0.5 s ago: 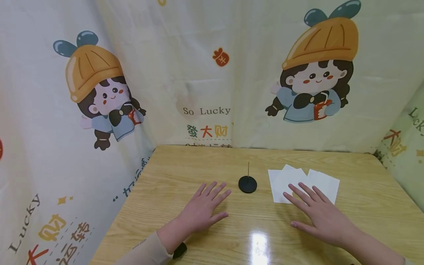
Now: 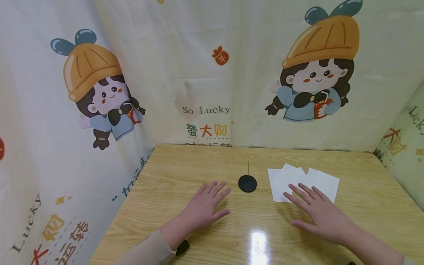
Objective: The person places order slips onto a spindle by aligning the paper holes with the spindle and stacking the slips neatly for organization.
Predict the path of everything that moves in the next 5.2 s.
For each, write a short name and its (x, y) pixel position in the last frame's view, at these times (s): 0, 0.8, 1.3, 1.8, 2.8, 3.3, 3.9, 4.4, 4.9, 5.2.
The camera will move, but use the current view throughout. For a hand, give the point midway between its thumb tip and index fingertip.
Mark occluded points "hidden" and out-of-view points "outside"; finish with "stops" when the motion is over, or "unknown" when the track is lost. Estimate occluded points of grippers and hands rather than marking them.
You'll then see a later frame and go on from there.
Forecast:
left hand: (230, 202) (235, 197) (238, 194) (239, 190) (240, 185) (242, 183) (244, 181) (247, 183) stops
right hand: (290, 209) (298, 203) (302, 197) (303, 191) (298, 182) (296, 178) stops

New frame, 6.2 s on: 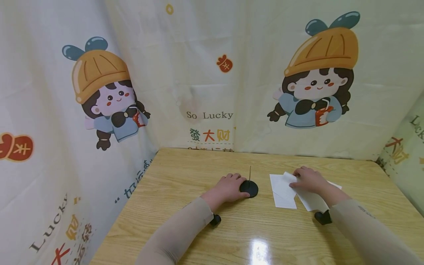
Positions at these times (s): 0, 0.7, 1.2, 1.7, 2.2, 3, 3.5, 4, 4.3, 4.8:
white lined order slip: (288, 187) (287, 186) (288, 187) (288, 187) (289, 187) (292, 188) (286, 189) (282, 190) (281, 190) (277, 188)
right hand: (294, 183) (293, 183) (293, 181) (297, 179) (298, 176) (300, 170) (293, 171) (288, 171) (285, 171) (280, 169)

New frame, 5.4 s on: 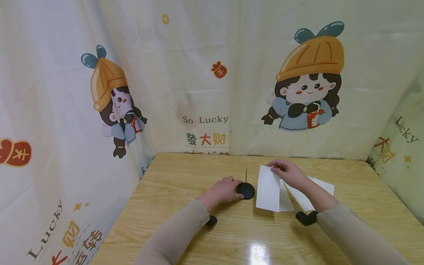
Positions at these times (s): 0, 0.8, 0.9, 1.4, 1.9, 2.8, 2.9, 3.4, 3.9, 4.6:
white lined order slip: (268, 188) (260, 187) (260, 186) (257, 186) stops
left hand: (244, 192) (244, 191) (244, 192) (241, 188) (238, 181) (242, 170) (243, 169) (247, 169) stops
right hand: (270, 169) (262, 167) (261, 167) (258, 166) (257, 165) (256, 166) (256, 166) (254, 166) stops

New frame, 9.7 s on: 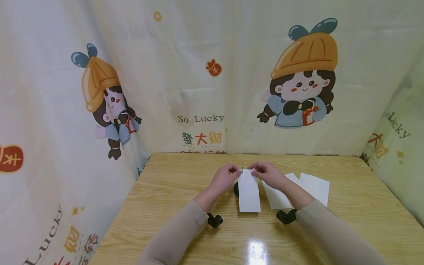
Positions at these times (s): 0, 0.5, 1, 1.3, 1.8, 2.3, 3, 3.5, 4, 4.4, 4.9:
white lined order slip: (249, 191) (250, 194) (251, 199) (252, 202) stops
left hand: (241, 173) (240, 178) (240, 183) (240, 187) (240, 190) stops
right hand: (250, 172) (251, 176) (251, 181) (251, 184) (252, 187) (252, 188) (254, 186) (261, 182) (272, 181) (275, 182) (277, 182)

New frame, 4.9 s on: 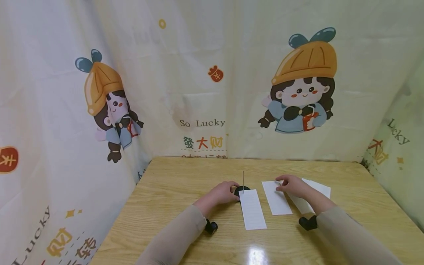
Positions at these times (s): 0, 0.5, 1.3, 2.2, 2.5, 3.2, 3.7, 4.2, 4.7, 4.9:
white lined order slip: (277, 198) (277, 197) (277, 197) (274, 195) (275, 194) (278, 194) (277, 192) (275, 191) stops
right hand: (278, 187) (277, 189) (277, 190) (276, 182) (277, 181) (279, 179) (279, 177) (278, 176) (276, 174) (275, 173)

